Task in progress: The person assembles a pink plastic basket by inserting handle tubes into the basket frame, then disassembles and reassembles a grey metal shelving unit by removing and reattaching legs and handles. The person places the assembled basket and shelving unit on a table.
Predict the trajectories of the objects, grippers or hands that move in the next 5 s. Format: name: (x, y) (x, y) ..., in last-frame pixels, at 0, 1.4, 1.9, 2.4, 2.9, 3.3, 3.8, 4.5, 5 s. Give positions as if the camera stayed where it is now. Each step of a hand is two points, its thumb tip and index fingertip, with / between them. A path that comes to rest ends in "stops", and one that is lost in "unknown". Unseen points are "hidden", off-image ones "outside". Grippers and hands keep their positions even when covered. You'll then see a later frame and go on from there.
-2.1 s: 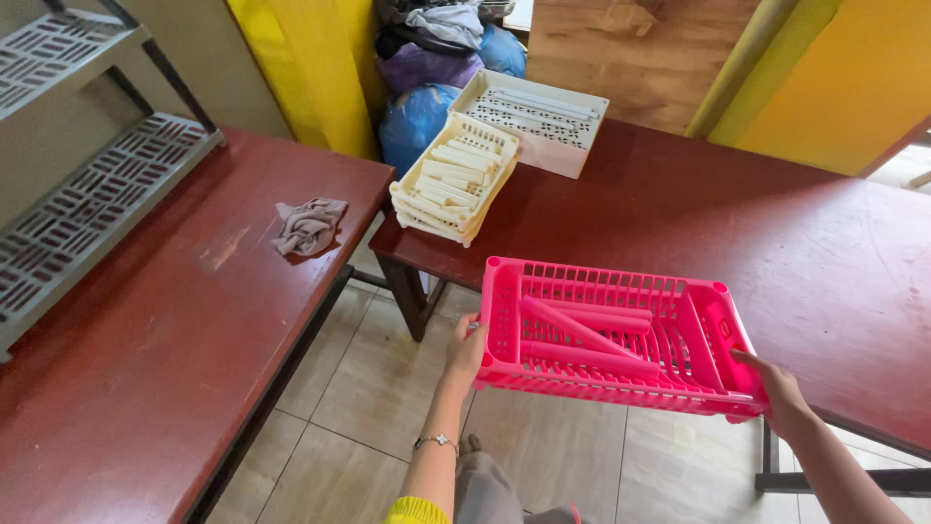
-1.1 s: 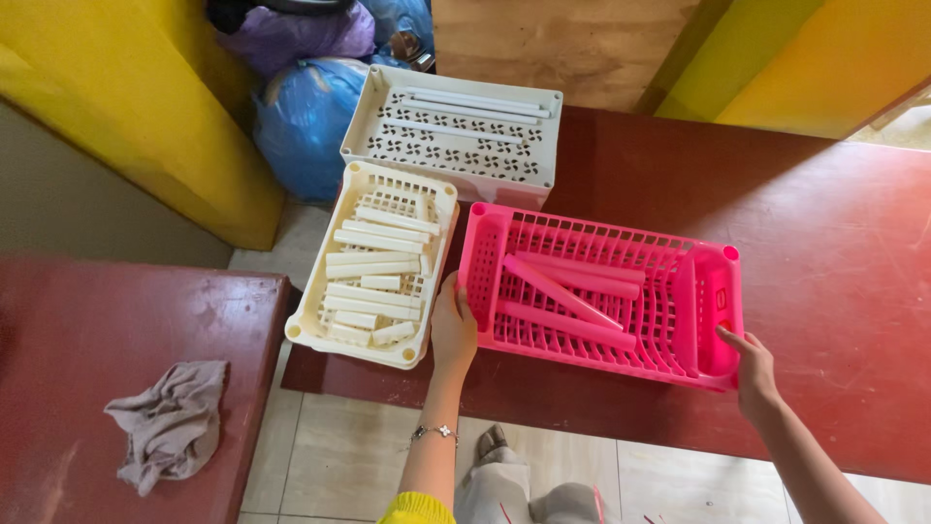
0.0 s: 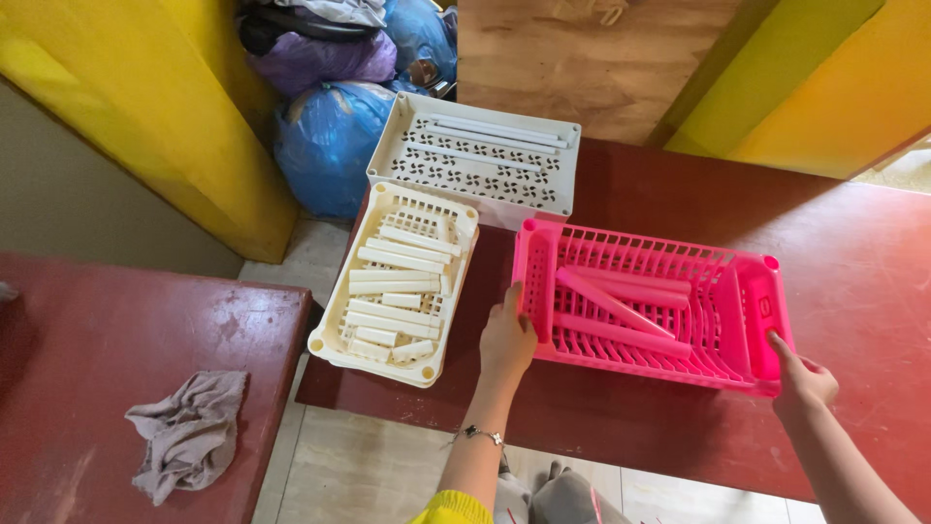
pink plastic basket: (650, 306) (636, 263) (633, 255) (632, 238) (632, 233) (632, 233) (632, 233) hidden hidden
left hand: (524, 318)/(515, 281) (617, 366)/(616, 367) (751, 457)/(753, 442) (719, 470)/(740, 450) (461, 320)/(437, 278) (381, 397)/(340, 367) outside outside outside
right hand: (768, 330)/(786, 351) (677, 304)/(712, 267) (688, 287)/(709, 253) (670, 313)/(713, 269) (619, 305)/(630, 247) (578, 317)/(568, 269) (440, 420)/(409, 387) outside outside

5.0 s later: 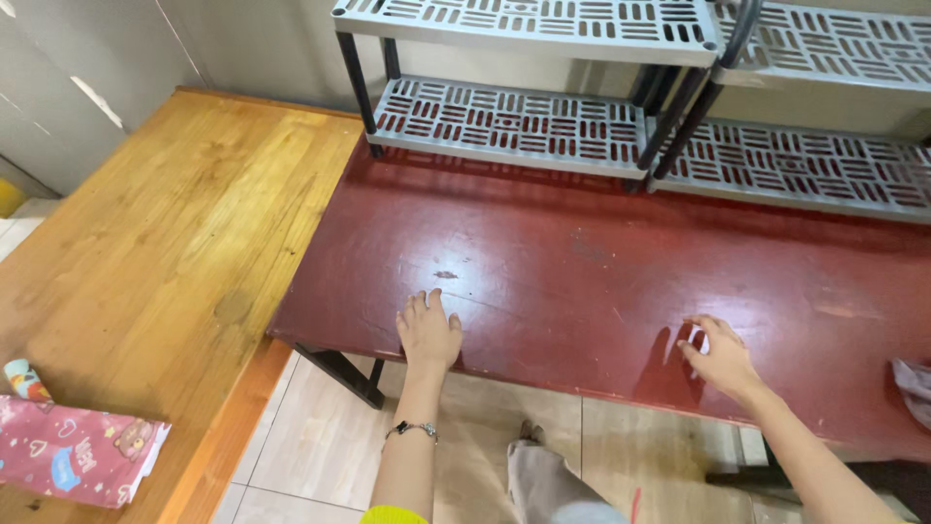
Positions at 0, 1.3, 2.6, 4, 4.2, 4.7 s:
grey slotted shelf panel: (524, 22) (524, 22) (512, 50) (529, 49) stops
grey slotted shelf panel with black feet: (509, 127) (509, 127) (498, 161) (470, 215) stops
black tube: (356, 83) (356, 83) (344, 103) (369, 74) stops
black tube: (671, 119) (689, 161) (675, 189) (679, 122) (683, 131) (692, 149)
left hand: (453, 318)/(434, 290) (463, 196)/(456, 163) (456, 197)/(457, 182) (690, 101)/(674, 77) (685, 97)/(672, 79) (682, 91)/(665, 86)
right hand: (683, 344)/(691, 319) (660, 210)/(678, 205) (646, 237)/(657, 230) (755, 133)/(736, 123) (753, 138)/(730, 128) (754, 138)/(719, 163)

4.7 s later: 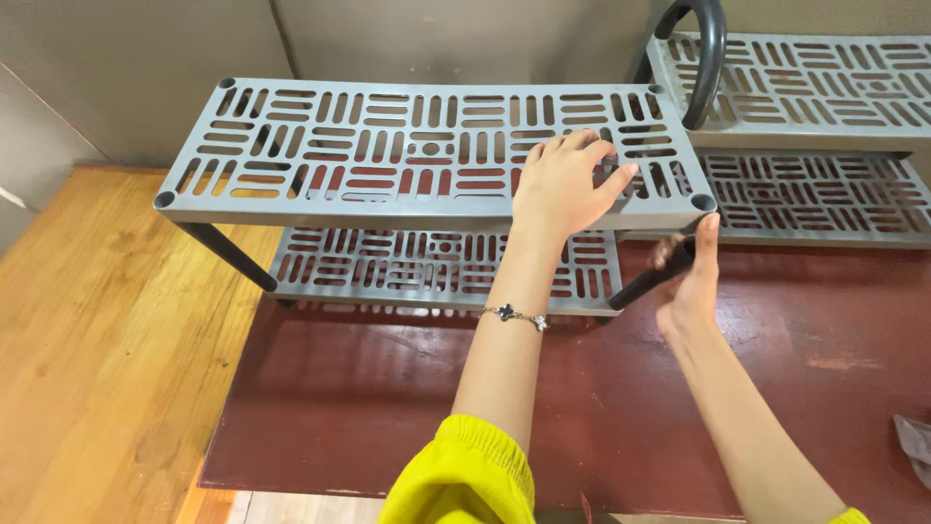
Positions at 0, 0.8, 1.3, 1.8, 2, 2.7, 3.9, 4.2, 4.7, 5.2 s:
grey slotted shelf panel: (432, 148) (398, 177) (406, 189) (396, 194) (396, 196) (396, 183) (317, 202) (253, 206) (237, 201) (207, 191)
black tube: (230, 256) (230, 256) (230, 256) (230, 256) (230, 256) (230, 256) (82, 274) (36, 284) (22, 305) (15, 335)
black tube: (652, 275) (619, 379) stops
left hand: (629, 173)/(607, 159) (610, 203)/(590, 209) (591, 147)/(575, 120) (586, 157)/(556, 144) (562, 148)/(542, 133) (307, 192)/(281, 177) (129, 231)/(147, 222) (103, 241)/(129, 229) (67, 242)/(139, 270) (141, 197)/(149, 185)
right hand: (719, 222)/(680, 245) (703, 195)/(669, 193) (698, 177)/(640, 198) (680, 172)/(640, 190) (679, 181)/(643, 191) (671, 164)/(656, 174) (188, 256)/(194, 197) (134, 262)/(46, 215) (111, 237)/(14, 191) (106, 248)/(7, 209)

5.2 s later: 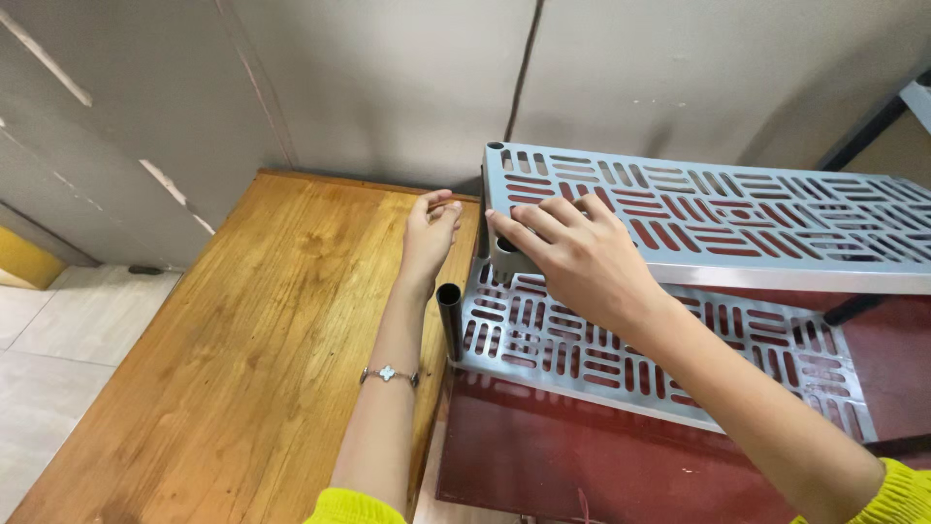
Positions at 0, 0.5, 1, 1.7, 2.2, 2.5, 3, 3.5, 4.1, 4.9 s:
grey slotted shelf panel: (735, 214) (763, 173) (757, 166) (799, 92) (698, 232) (680, 238) (664, 243) stops
black tube: (483, 218) (485, 214) (486, 206) (479, 200) (465, 193) (456, 191) (468, 207) (481, 241) (508, 225) (466, 318)
black tube: (451, 320) (451, 320) (451, 320) (451, 320) (451, 320) (451, 320) (451, 320) (451, 320) (451, 320) (440, 337)
left hand: (456, 205)/(450, 194) (487, 193)/(488, 171) (496, 194)/(492, 171) (499, 192)/(493, 174) (501, 195)/(492, 177) (496, 197)/(488, 179) (491, 242)/(484, 219) (496, 320)/(476, 289) (495, 321)/(477, 290) (482, 367)/(471, 359)
right hand: (546, 253)/(497, 209) (597, 199)/(577, 143) (566, 200)/(540, 166) (577, 147)/(538, 103) (568, 229)/(541, 188) (552, 260)/(524, 219) (552, 263)/(531, 237) (479, 284)/(484, 255) (507, 281)/(500, 270) (520, 341)/(522, 323)

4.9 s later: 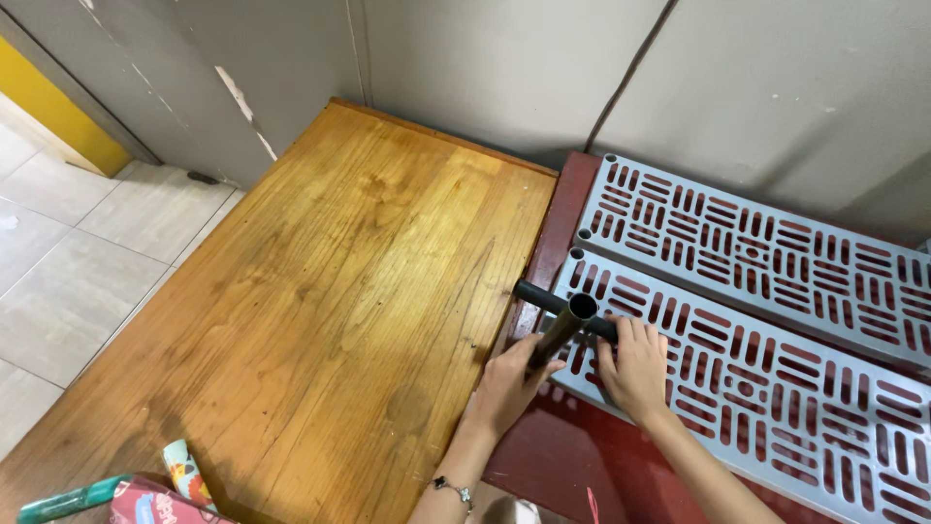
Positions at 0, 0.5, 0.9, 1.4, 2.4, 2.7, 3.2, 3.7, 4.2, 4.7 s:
black tube: (567, 310) (583, 307) (658, 298) (795, 401) outside outside outside outside outside outside
black tube: (560, 333) (525, 267) (649, 280) (828, 370) outside outside outside outside outside outside
left hand: (564, 361)/(549, 348) (562, 308)/(548, 293) (666, 336)/(648, 303) (814, 414)/(799, 399) outside outside outside outside outside outside
right hand: (601, 340)/(607, 321) (617, 337)/(626, 311) (663, 364)/(670, 315) (846, 470)/(869, 440) outside outside outside outside outside outside

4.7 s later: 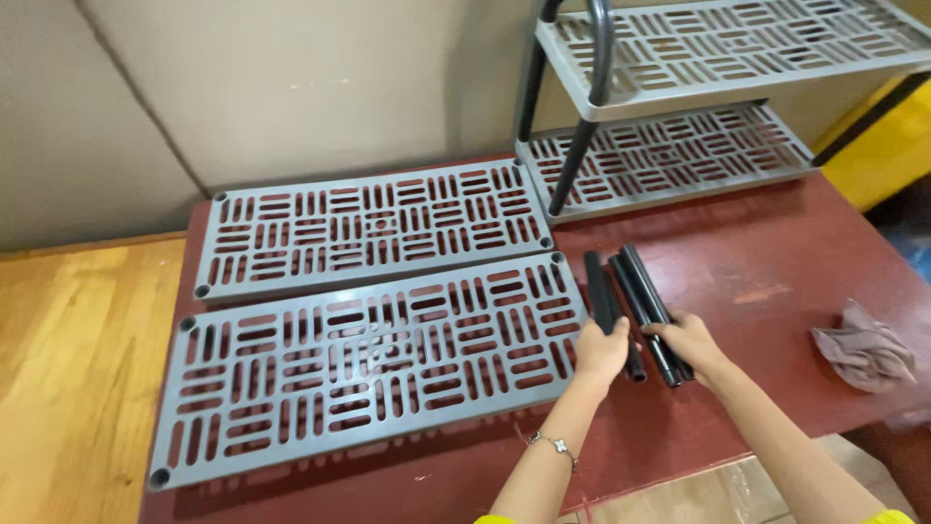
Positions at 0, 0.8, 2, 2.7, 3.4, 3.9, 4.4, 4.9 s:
grey slotted shelf panel with black feet: (386, 349) (386, 349) (397, 329) (391, 334) (335, 358) (366, 387) (362, 420) (362, 420)
black tube: (621, 323) (614, 301) (576, 318) (576, 318) (576, 318) (576, 318) hidden hidden
black tube: (599, 298) (596, 290) (526, 330) stops
black tube: (658, 309) (649, 307) (680, 290) (618, 308) stops
black tube: (643, 317) (630, 303) stops
left hand: (625, 318)/(610, 320) (648, 342)/(603, 303) (246, 383)/(192, 390) (194, 414)/(162, 436) outside/(9, 381) (143, 387)/(140, 365) (155, 341)/(145, 324) (188, 293)/(164, 262)
right hand: (647, 326)/(645, 323) (647, 331)/(665, 302) (684, 305)/(708, 287) (594, 330)/(594, 318) (576, 296)/(573, 292) (557, 317)/(563, 318) (555, 269)/(567, 248) (549, 252)/(559, 217)

